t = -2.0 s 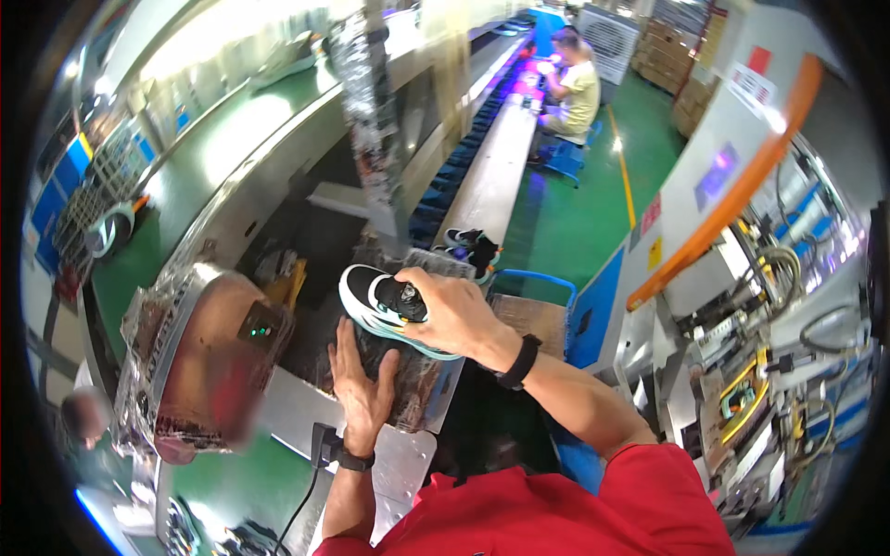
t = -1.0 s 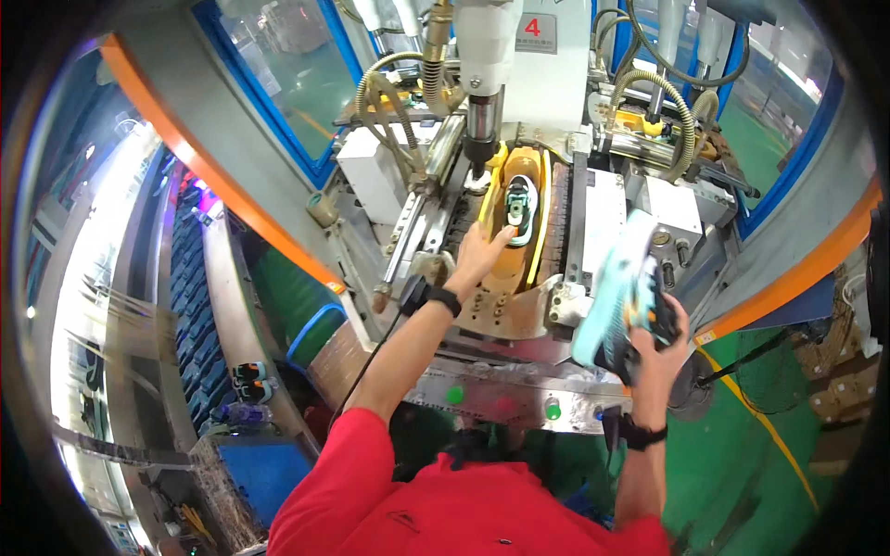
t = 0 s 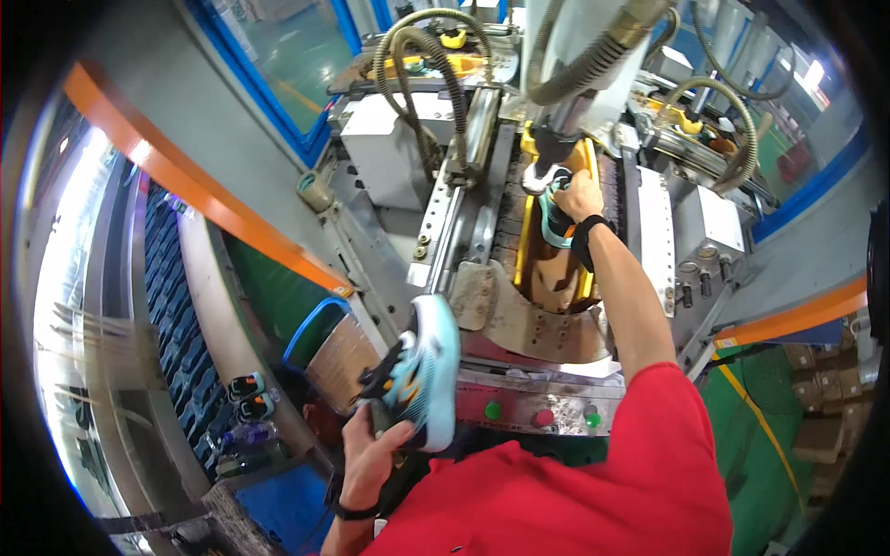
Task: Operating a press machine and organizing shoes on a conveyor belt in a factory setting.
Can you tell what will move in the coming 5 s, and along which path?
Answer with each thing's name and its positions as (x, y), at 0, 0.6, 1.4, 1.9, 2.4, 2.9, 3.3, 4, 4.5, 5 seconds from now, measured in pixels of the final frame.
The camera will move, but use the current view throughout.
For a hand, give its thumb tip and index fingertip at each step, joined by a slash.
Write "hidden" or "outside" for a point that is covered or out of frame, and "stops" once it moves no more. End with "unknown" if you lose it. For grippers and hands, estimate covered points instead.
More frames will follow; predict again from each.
black and mint sneaker: (420, 373) (388, 463) (397, 524) outside outside outside stops
black and mint sneaker: hidden hidden hidden hidden hidden hidden hidden outside (656, 355) (727, 364)
black and mint sneaker: hidden hidden hidden hidden hidden hidden hidden hidden (634, 282) (598, 226)
left hand: (408, 425)/(397, 396) (388, 490)/(382, 476) (410, 532)/(408, 526) outside outside outside outside outside/(280, 536) (603, 333)/(591, 342) (597, 247)/(576, 226)
right hand: (562, 188)/(579, 181) (471, 388)/(469, 380) (473, 367)/(468, 357) (171, 533)/(158, 533) unknown

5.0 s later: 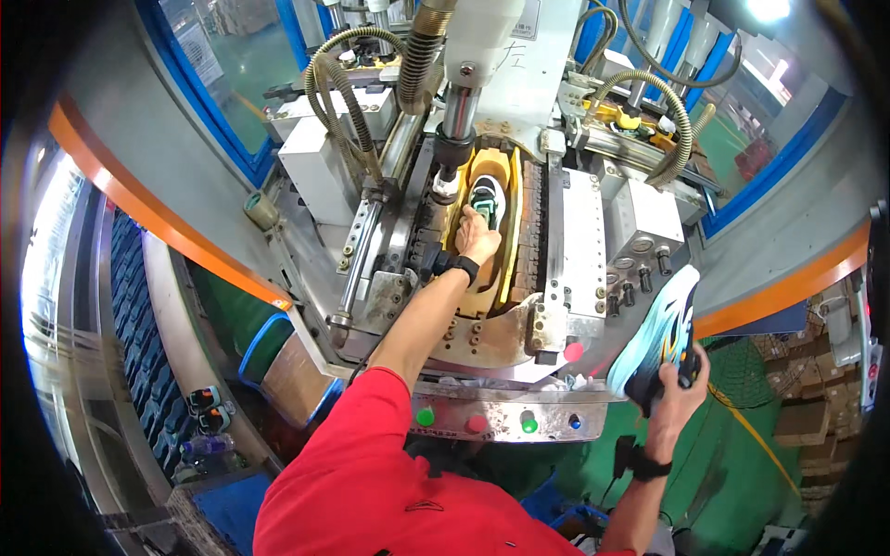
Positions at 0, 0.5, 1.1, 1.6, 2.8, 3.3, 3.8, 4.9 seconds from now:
black and mint sneaker: (659, 341) (498, 213) (475, 223) (475, 223) hidden hidden hidden hidden
black and mint sneaker: (485, 206) (390, 344) (296, 475) (334, 548) outside outside stops
left hand: (492, 229)/(468, 210) (380, 387)/(379, 360) (319, 496)/(316, 482) (353, 546)/(354, 538) outside outside outside (536, 239)/(501, 213)
right hand: (668, 366)/(691, 343) (499, 195)/(518, 189) (398, 363)/(397, 358) (411, 376)/(409, 371) unknown

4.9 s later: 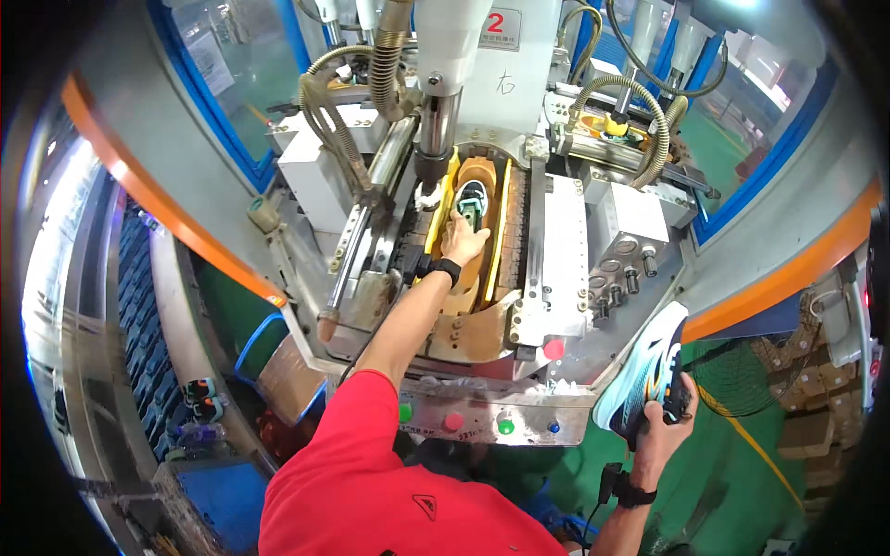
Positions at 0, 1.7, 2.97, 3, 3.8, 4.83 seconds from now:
black and mint sneaker: (645, 375) (451, 237) hidden hidden hidden hidden
black and mint sneaker: (471, 208) (309, 546) outside stops
left hand: (484, 232)/(450, 209) (326, 552)/(329, 544) outside outside outside (538, 277)/(503, 253)
right hand: (654, 403)/(682, 374) (382, 382)/(385, 380) unknown

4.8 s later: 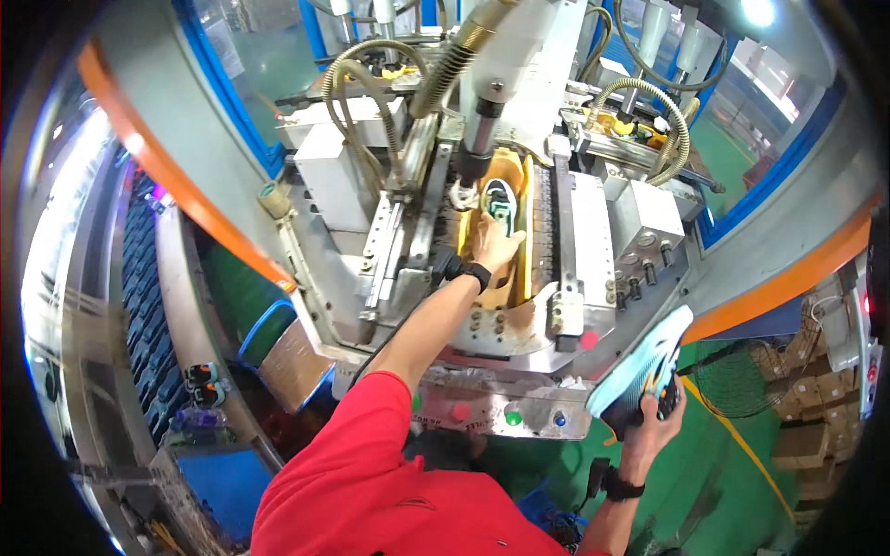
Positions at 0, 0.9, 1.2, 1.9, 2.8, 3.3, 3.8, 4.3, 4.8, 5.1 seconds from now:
black and mint sneaker: (644, 373) (487, 222) (458, 208) (465, 223) (465, 223) (465, 223) hidden hidden hidden hidden
black and mint sneaker: (498, 208) (279, 389) (280, 451) outside outside outside outside outside outside hidden
left hand: (518, 234)/(485, 216) (276, 429)/(275, 407) (293, 476)/(290, 463) outside/(337, 553) outside outside (364, 549)/outside outside outside outside
right hand: (651, 395)/(671, 373) (484, 197)/(504, 187) (437, 250)/(443, 237) (396, 358)/(395, 353) (431, 378)/(440, 377) (412, 362)/(422, 359) (236, 363)/(235, 351) unknown

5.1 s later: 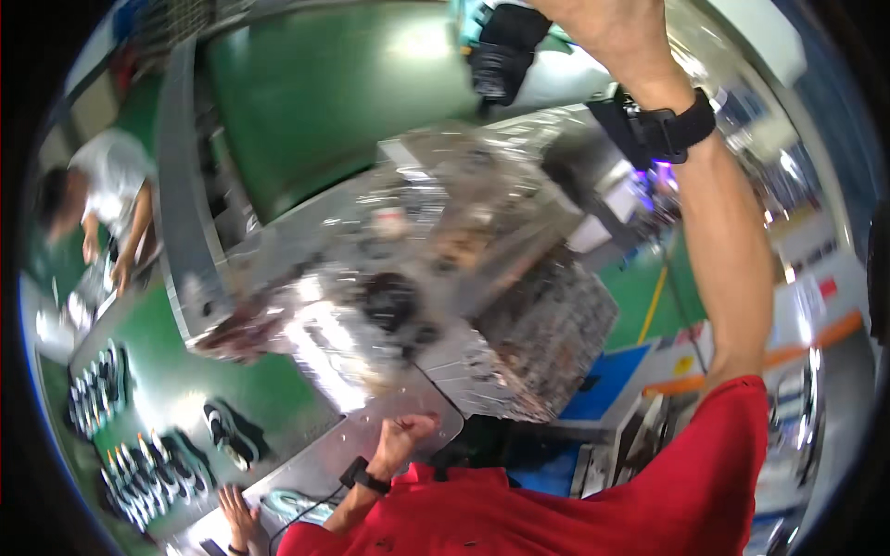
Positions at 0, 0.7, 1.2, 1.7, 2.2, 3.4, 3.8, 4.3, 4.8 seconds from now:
black and mint sneaker: hidden outside outside (682, 535) (711, 523) (666, 514) (662, 516) (639, 526) (362, 467)
black and mint sneaker: (501, 42) (629, 465) outside outside (652, 531) (694, 538) (694, 538) (694, 538) hidden
left hand: (425, 420)/(431, 426) (672, 493)/(676, 481) (657, 554)/(655, 539) (651, 534)/(655, 523) (669, 519)/(663, 508) (629, 496)/(621, 494) (623, 497)/(617, 494) (581, 512)/(579, 505) (351, 447)/(338, 445)
right hand: outside (694, 515)/(689, 493) outside outside (671, 532)/(670, 537) (703, 535)/(706, 540) (756, 530)/(754, 532) (745, 528)/(754, 523) (759, 461)/(767, 453)

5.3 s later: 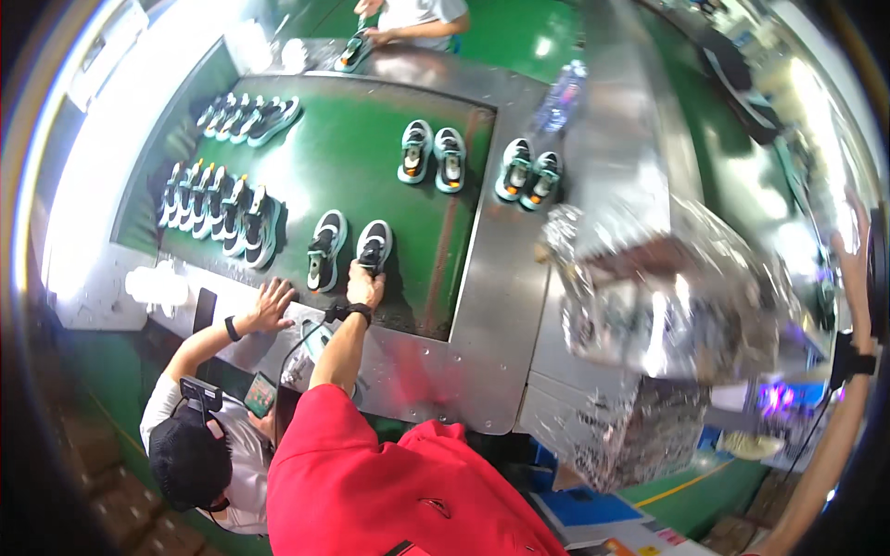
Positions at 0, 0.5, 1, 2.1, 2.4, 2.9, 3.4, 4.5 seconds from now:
black and mint sneaker: (371, 253) (365, 247) (408, 285) hidden hidden hidden hidden hidden
black and mint sneaker: (737, 83) (731, 88) (873, 275) outside outside outside outside outside
left hand: (381, 275)/(361, 260) (369, 278)/(348, 261) (511, 389)/(517, 376) outside outside outside outside outside
right hand: (842, 231)/(850, 193) (728, 89)/(717, 48) unknown

